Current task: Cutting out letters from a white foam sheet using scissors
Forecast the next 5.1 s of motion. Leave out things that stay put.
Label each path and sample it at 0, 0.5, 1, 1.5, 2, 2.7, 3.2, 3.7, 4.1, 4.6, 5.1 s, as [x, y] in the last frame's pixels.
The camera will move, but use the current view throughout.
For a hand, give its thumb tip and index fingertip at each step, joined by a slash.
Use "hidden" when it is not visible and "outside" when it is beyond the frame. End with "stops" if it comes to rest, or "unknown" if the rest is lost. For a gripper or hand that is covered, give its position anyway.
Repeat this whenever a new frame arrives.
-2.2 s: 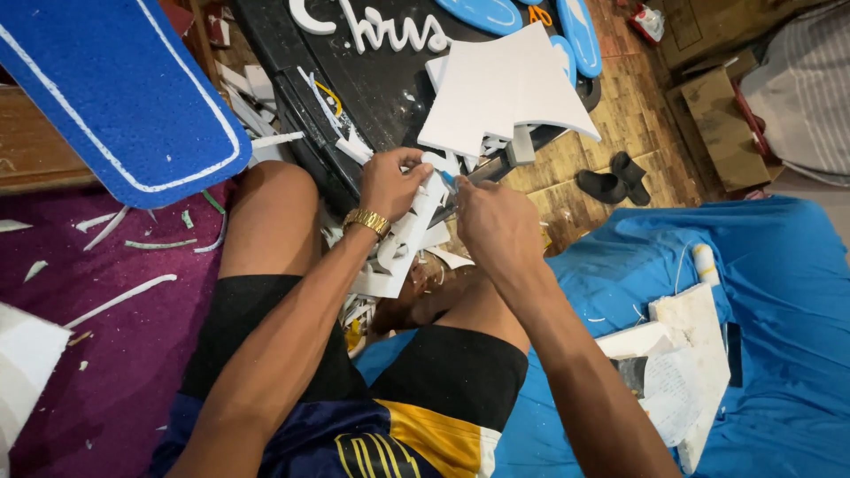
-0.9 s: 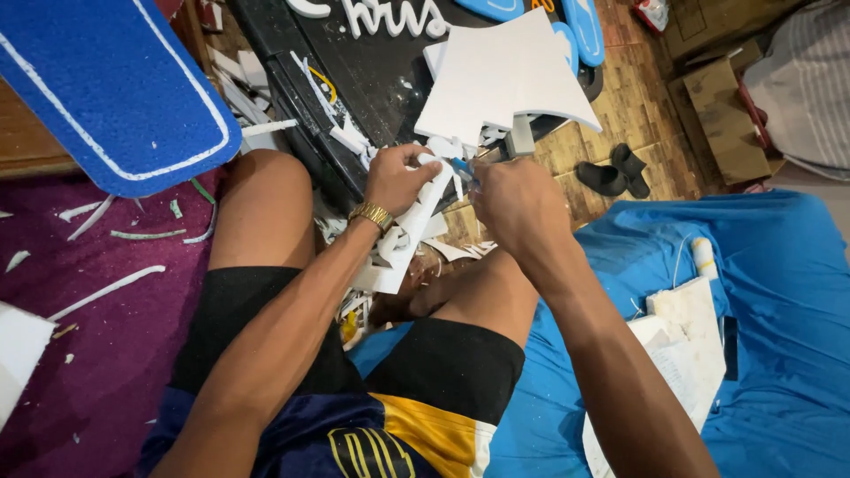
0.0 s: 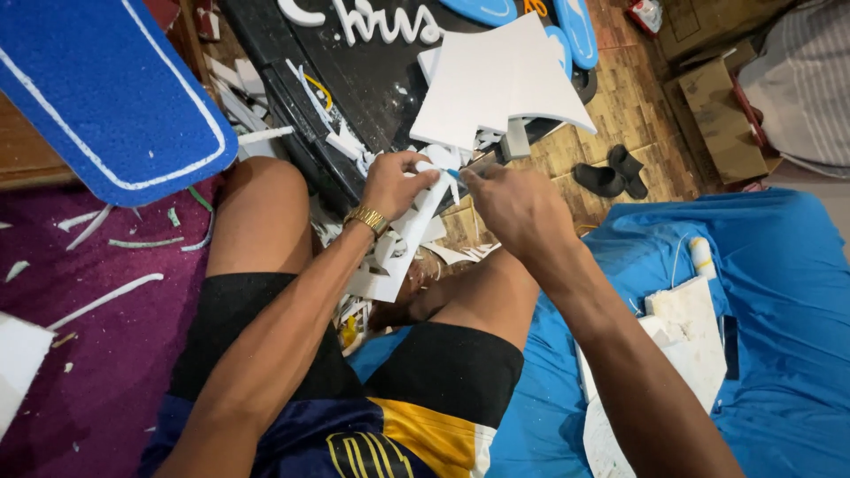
white foam lettering strip: [409, 227] [410, 222] [411, 222] [413, 221] [413, 212] [421, 214] [406, 185] [400, 189] [402, 189] [404, 193] [404, 210]
blue utility knife: [456, 175] [457, 177] [459, 180] [466, 183] [527, 164] [487, 130] [446, 172] [447, 181] [440, 175] [445, 172] [480, 177]
left hand: [435, 176]/[430, 167] [433, 176]/[428, 165] [431, 175]/[425, 165] [436, 178]/[431, 168] [427, 155]/[417, 147] [429, 159]/[421, 148] [400, 140]/[388, 125] [403, 145]/[391, 129] [406, 148]/[394, 131] [410, 150]/[397, 133] [411, 152]/[402, 139]
right hand: [485, 188]/[466, 178] [490, 200]/[470, 175] [491, 204]/[472, 178] [499, 212]/[480, 186] [514, 184]/[525, 185] [473, 149]/[483, 149] [465, 182]/[462, 169] [462, 178]/[464, 171] [452, 166]/[452, 160] [459, 168]/[448, 167] [485, 194]/[485, 188]

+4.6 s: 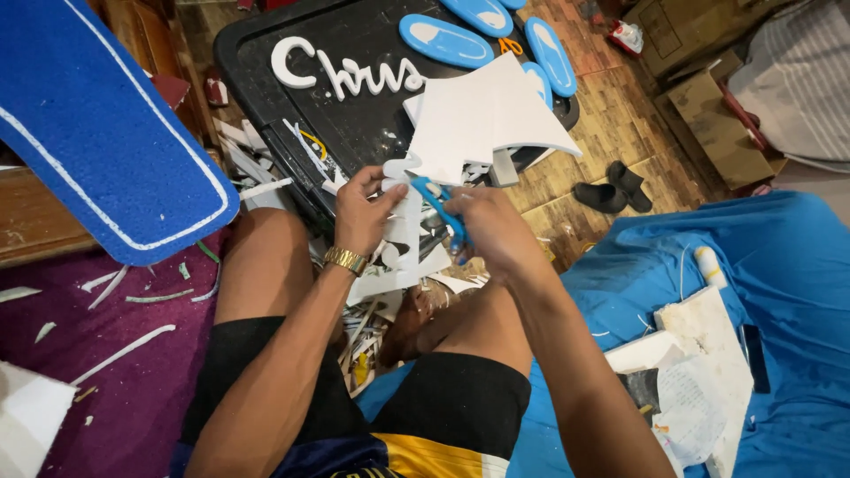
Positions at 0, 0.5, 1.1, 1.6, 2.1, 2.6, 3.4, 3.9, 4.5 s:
white foam lettering strip: [404, 228] [406, 245] [408, 242] [410, 251] [418, 252] [402, 236] stops
blue utility knife: [437, 206] [472, 207] [456, 220] [486, 212] [454, 221] [467, 213] [456, 207] [448, 204] [441, 199]
left hand: [405, 188]/[392, 173] [406, 189]/[397, 178] [411, 193]/[401, 179] [406, 195]/[403, 182] [400, 206]/[405, 183] [408, 202]/[401, 197] stops
right hand: [449, 202]/[440, 201] [478, 222]/[480, 216] [475, 226]/[470, 217] [474, 233]/[481, 232] [434, 235]/[452, 233] [462, 227]/[475, 233] [476, 240]/[463, 202] [471, 235]/[457, 201] [458, 223]/[454, 204]

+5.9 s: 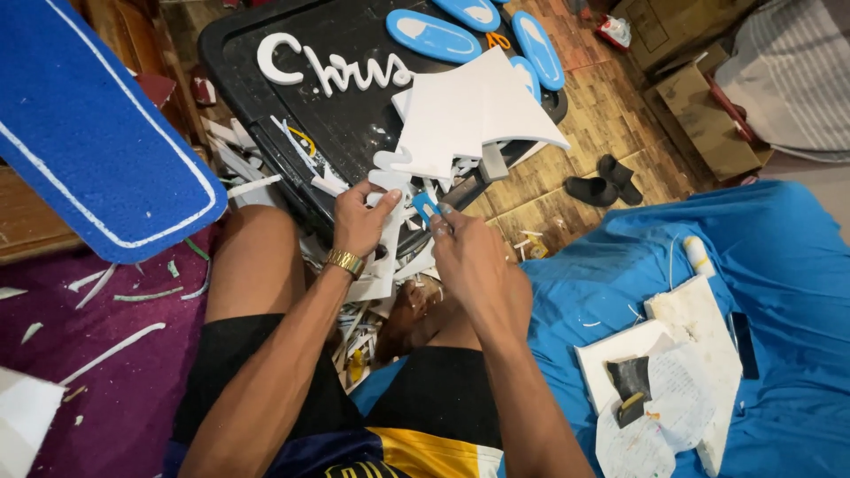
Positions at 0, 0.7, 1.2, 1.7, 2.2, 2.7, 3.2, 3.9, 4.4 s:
blue utility knife: [426, 208] [422, 221] [420, 223] [415, 221] [413, 220] [412, 218] [415, 221] [425, 220] [484, 233]
right hand: [435, 223]/[436, 216] [432, 216]/[437, 216] [435, 222]/[439, 220] [431, 219]/[433, 216] [429, 216]/[427, 215] [424, 213]/[423, 214] [424, 213]/[424, 215] [438, 210]/[430, 215] [492, 249]/[493, 244]

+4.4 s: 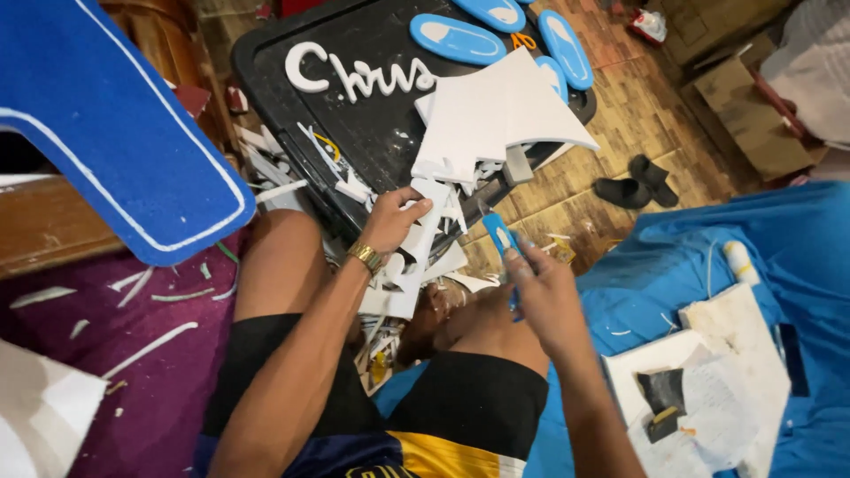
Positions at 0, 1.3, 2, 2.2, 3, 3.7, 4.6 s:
blue utility knife: [501, 239] [461, 226] [455, 217] [455, 215] [444, 205] stops
right hand: [509, 255]/[511, 250] [479, 260]/[469, 223] [476, 243]/[464, 214] [472, 243]/[463, 212] [463, 230]/[452, 203] [472, 242]/[460, 208] [466, 239]/[458, 206]

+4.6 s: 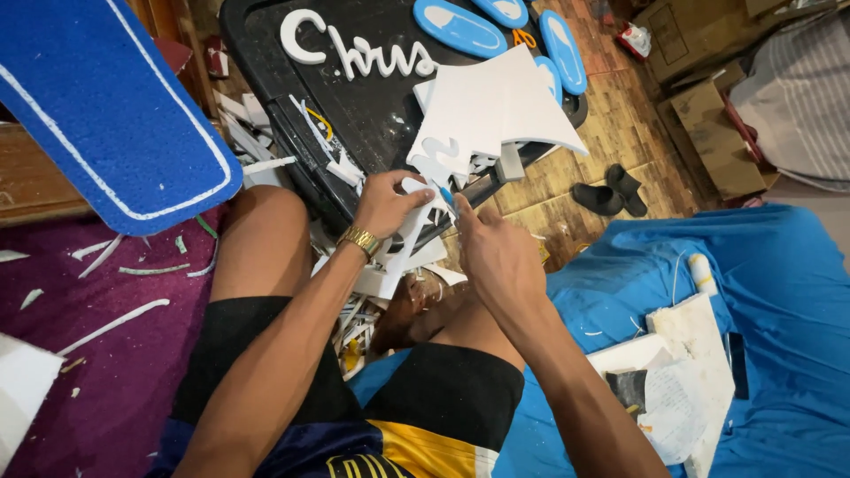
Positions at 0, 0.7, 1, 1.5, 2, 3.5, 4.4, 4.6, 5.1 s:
white foam lettering strip: [413, 223] [413, 220] [411, 219] [426, 224] [404, 222] [405, 211] stops
blue utility knife: [448, 198] [453, 204] [447, 196] [509, 183] [468, 161] [466, 217] [454, 203] stops
left hand: [428, 199]/[423, 188] [430, 197]/[424, 185] [429, 195]/[422, 183] [448, 200]/[438, 187] [408, 181]/[406, 178] [413, 195]/[403, 189] stops
right hand: [465, 230]/[459, 196] [472, 237]/[466, 204] [466, 227]/[459, 200] [487, 199]/[497, 199] [452, 171]/[462, 178] [443, 234]/[454, 234] [463, 236]/[463, 202] [462, 240]/[463, 206] [462, 234]/[462, 216]

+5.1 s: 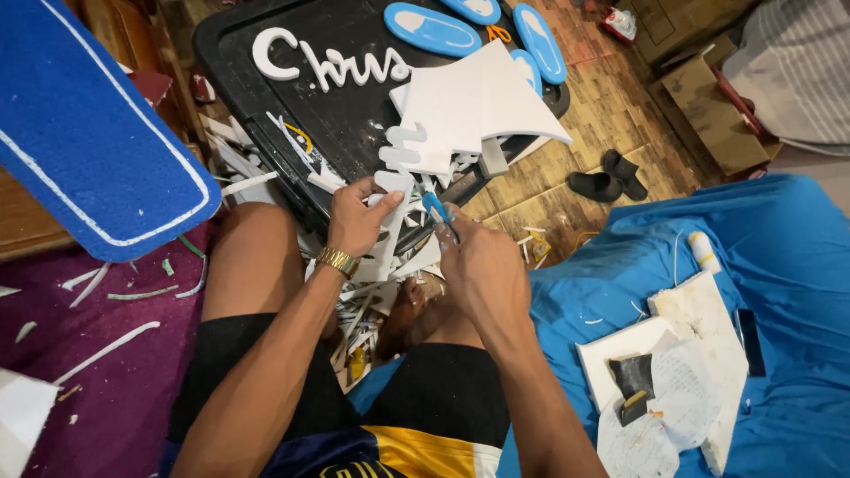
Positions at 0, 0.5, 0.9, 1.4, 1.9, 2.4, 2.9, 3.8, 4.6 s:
white foam lettering strip: [393, 212] [392, 211] [391, 209] [391, 207] [393, 209] [394, 209] [395, 210] [395, 214] [409, 224]
blue utility knife: [438, 211] [432, 214] [425, 216] [429, 219] [428, 223] [426, 224] [421, 220] [421, 224] [465, 254]
left hand: [398, 197]/[388, 193] [395, 197]/[388, 192] [394, 193]/[386, 187] [394, 193]/[387, 186] [397, 195]/[391, 189] [399, 193]/[392, 189] [400, 196]/[395, 192] [399, 197]/[398, 191] [430, 217]/[423, 210]
right hand: [445, 236]/[447, 219] [438, 234]/[442, 224] [435, 231]/[432, 225] [441, 229]/[440, 225] [442, 225]/[439, 224] [440, 226]/[439, 225] [437, 218]/[438, 217] [434, 221]/[434, 220] [479, 253]/[474, 266]

